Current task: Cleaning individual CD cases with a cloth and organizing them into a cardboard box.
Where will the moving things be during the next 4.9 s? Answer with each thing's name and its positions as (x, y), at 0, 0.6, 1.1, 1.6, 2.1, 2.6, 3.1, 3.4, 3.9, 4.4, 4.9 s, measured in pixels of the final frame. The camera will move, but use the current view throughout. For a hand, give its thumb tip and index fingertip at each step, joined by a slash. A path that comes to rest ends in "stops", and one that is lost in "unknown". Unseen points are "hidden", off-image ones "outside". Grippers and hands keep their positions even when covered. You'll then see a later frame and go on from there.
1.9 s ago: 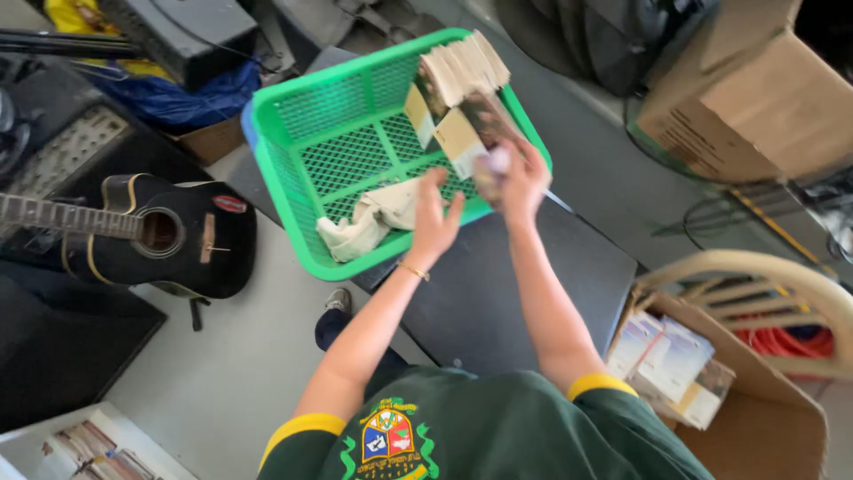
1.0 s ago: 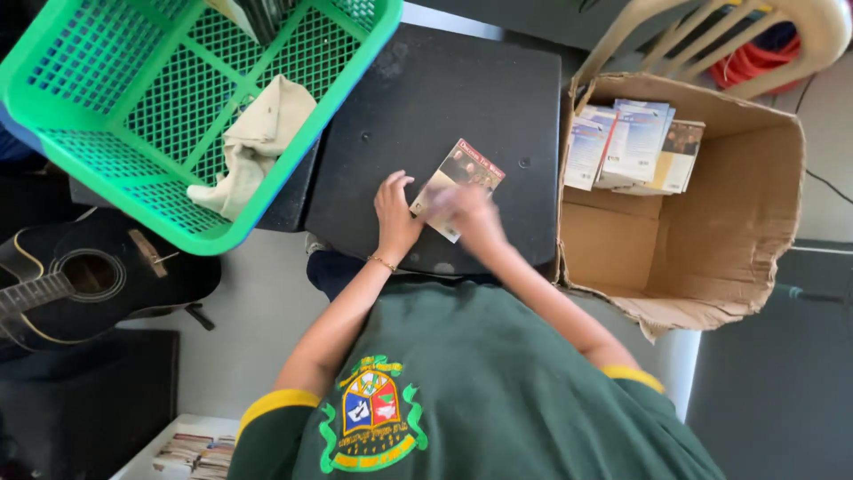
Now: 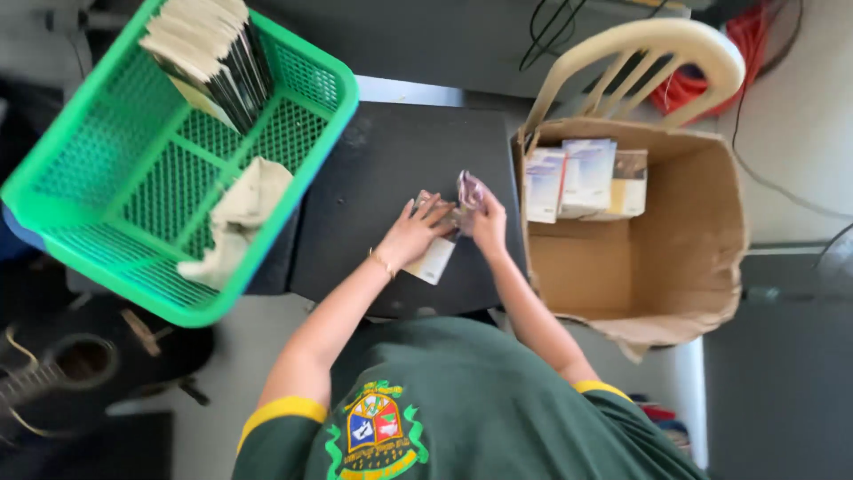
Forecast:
pink plaid cloth: (468, 196) (464, 199) (462, 161) (490, 163) (393, 204) (405, 190) (464, 183) (468, 221) (400, 252) (420, 271) (471, 220)
thin black booklet with yellow back: (435, 240) (443, 210) (440, 226) (452, 192) (430, 185) (424, 198) (424, 215) (412, 206) (417, 251) (413, 258) (415, 268)
left hand: (434, 235)/(451, 226) (419, 231)/(400, 207) (402, 236)/(395, 225) (414, 207)/(403, 207) (408, 252)/(414, 237) (403, 256)/(415, 245) (424, 223)/(446, 212) (420, 213)/(419, 183) (394, 270)/(389, 259) (397, 279)/(382, 250) (423, 284)/(415, 230)
right hand: (470, 202)/(468, 183) (475, 217)/(460, 187) (475, 168)/(465, 146) (497, 159)/(490, 149) (407, 212)/(383, 188) (423, 202)/(397, 184) (472, 199)/(468, 168) (472, 238)/(472, 206) (419, 262)/(389, 243) (445, 272)/(419, 260) (481, 233)/(467, 202)

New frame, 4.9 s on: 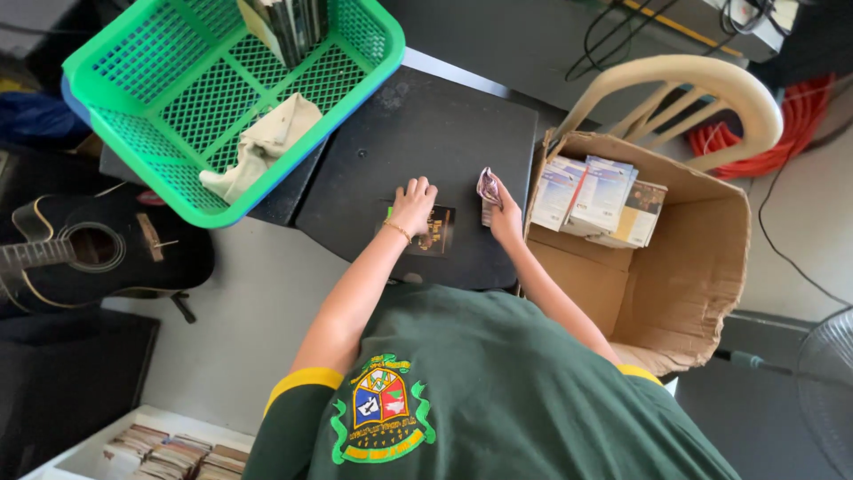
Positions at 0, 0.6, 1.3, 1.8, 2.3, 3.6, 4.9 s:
pink plaid cloth: (488, 193) (475, 166) (471, 159) (513, 213) (625, 270) (618, 239) (344, 21)
thin black booklet with yellow back: (421, 229) (444, 185) (446, 167) (534, 145) (690, 223) (674, 195) (661, 172)
thin black booklet with yellow back: (263, 29) (263, 29) (263, 29) (263, 29) hidden hidden (324, 16)
left hand: (424, 247)/(431, 194) (427, 184)/(438, 170) (416, 169)/(418, 150) (480, 160)/(450, 110) (615, 247)/(617, 211) (597, 253)/(607, 251) (348, 123)/(348, 105)
right hand: (493, 209)/(488, 175) (490, 182)/(473, 151) (478, 162)/(476, 136) (508, 211)/(512, 188) (638, 262)/(642, 263) (629, 226)/(622, 233) (323, 17)/(350, 30)

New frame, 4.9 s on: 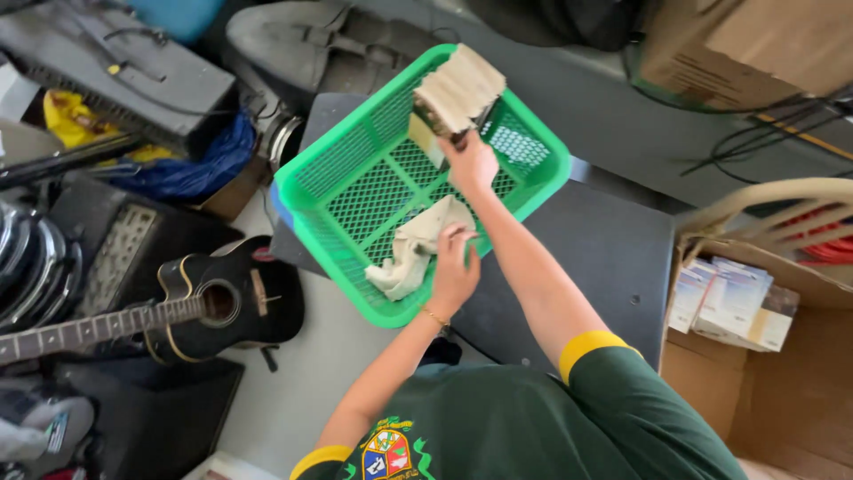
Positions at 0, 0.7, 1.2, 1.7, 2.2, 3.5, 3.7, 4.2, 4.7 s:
pink plaid cloth: (457, 144) (494, 193) (602, 302) (527, 280) (544, 272) (540, 266) (548, 291) (538, 267) (565, 276)
thin black booklet with yellow back: (432, 133) (472, 167) (549, 290) (557, 296) (546, 297) (525, 269) (532, 271) (555, 313) (555, 317)
left hand: (472, 249)/(477, 235) (464, 238)/(452, 223) (512, 296)/(509, 273) (508, 318)/(496, 281) (498, 319)/(500, 295) (523, 299)/(510, 287) (529, 303)/(516, 278) (506, 325)/(500, 300) (514, 324)/(501, 314)
right hand: (440, 142)/(461, 150) (498, 165)/(501, 163) (595, 284)/(607, 270) (522, 290)/(514, 285) (551, 280)/(534, 272) (550, 267)/(532, 251) (559, 300)/(540, 281) (535, 281)/(523, 269) (573, 285)/(554, 278)

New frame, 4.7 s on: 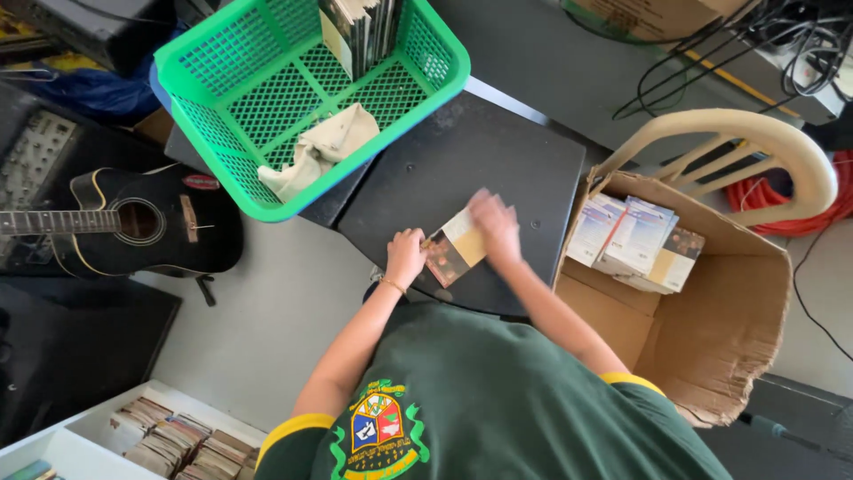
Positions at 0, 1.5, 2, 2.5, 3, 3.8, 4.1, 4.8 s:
pink plaid cloth: (481, 207) (487, 206) (538, 214) (467, 178) (513, 200) (485, 194) (467, 180) (461, 228)
thin black booklet with yellow back: (461, 241) (462, 217) (469, 221) (461, 229) (465, 228) (463, 229) (423, 226) (437, 149)
left hand: (433, 255)/(421, 244) (471, 208)/(473, 210) (442, 205)/(429, 194) (437, 246)/(414, 232) (434, 252)/(420, 221) (449, 220)/(466, 203) (402, 224)/(417, 209) (419, 161)/(401, 133)
right hand: (489, 216)/(471, 208) (487, 215)/(476, 193) (540, 218)/(547, 189) (472, 182)/(455, 195) (511, 210)/(506, 201) (503, 207)/(486, 181) (482, 202)/(468, 166) (474, 227)/(463, 204)

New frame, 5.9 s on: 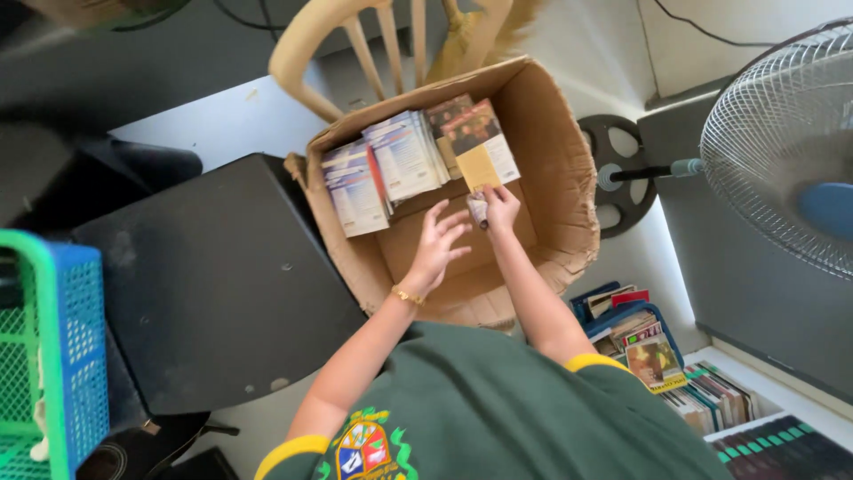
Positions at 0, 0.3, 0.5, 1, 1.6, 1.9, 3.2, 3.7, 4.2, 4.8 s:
pink plaid cloth: (478, 209) (463, 194) (461, 197) (463, 213) (194, 292) (70, 292) (281, 281) (202, 302) (238, 253) (217, 289)
thin black booklet with yellow back: (481, 147) (464, 132) (460, 134) (442, 156) stops
thin black booklet with yellow back: outside outside outside outside outside outside (175, 359) (203, 355) (192, 359) (185, 347)
left hand: (461, 227)/(444, 202) (436, 229)/(427, 210) (428, 233)/(422, 216) (428, 269)/(418, 239) (202, 323)/(172, 305) (82, 387)/(51, 380) (217, 361)/(171, 361) (235, 365)/(221, 350) (249, 366)/(218, 353) (250, 342)/(239, 330)
right hand: (483, 186)/(488, 183) (469, 171)/(475, 174) (468, 169)/(466, 175) (460, 204)/(465, 212) (205, 289)/(204, 264) (44, 308)/(73, 284) (260, 278)/(267, 256) (215, 302)/(186, 311) (257, 253)/(225, 250) (235, 289)/(201, 298)

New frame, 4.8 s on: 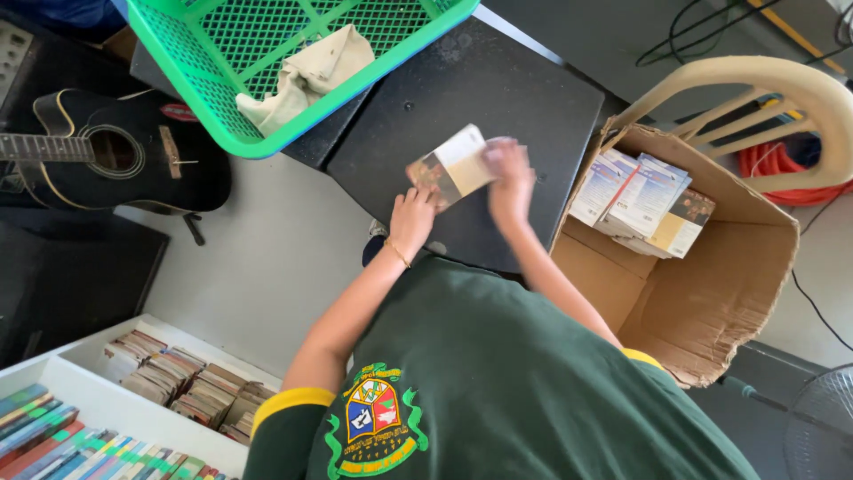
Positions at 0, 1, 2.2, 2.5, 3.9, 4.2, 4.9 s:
pink plaid cloth: (497, 156) (520, 134) (441, 111) (453, 166) (469, 178) (475, 173) (426, 123)
thin black booklet with yellow back: (450, 168) (450, 173) (421, 182) (433, 186) (449, 210) (453, 216) (392, 137)
left hand: (438, 206)/(440, 191) (421, 184)/(413, 184) (421, 241)/(430, 222) (431, 241)/(432, 221) (442, 208)/(425, 179) (445, 203)/(447, 191) (376, 152)/(379, 129)
right hand: (502, 168)/(485, 150) (524, 145)/(528, 111) (454, 122)/(439, 93) (470, 171)/(447, 146) (483, 191)/(467, 165) (490, 183)/(478, 158) (442, 156)/(426, 104)

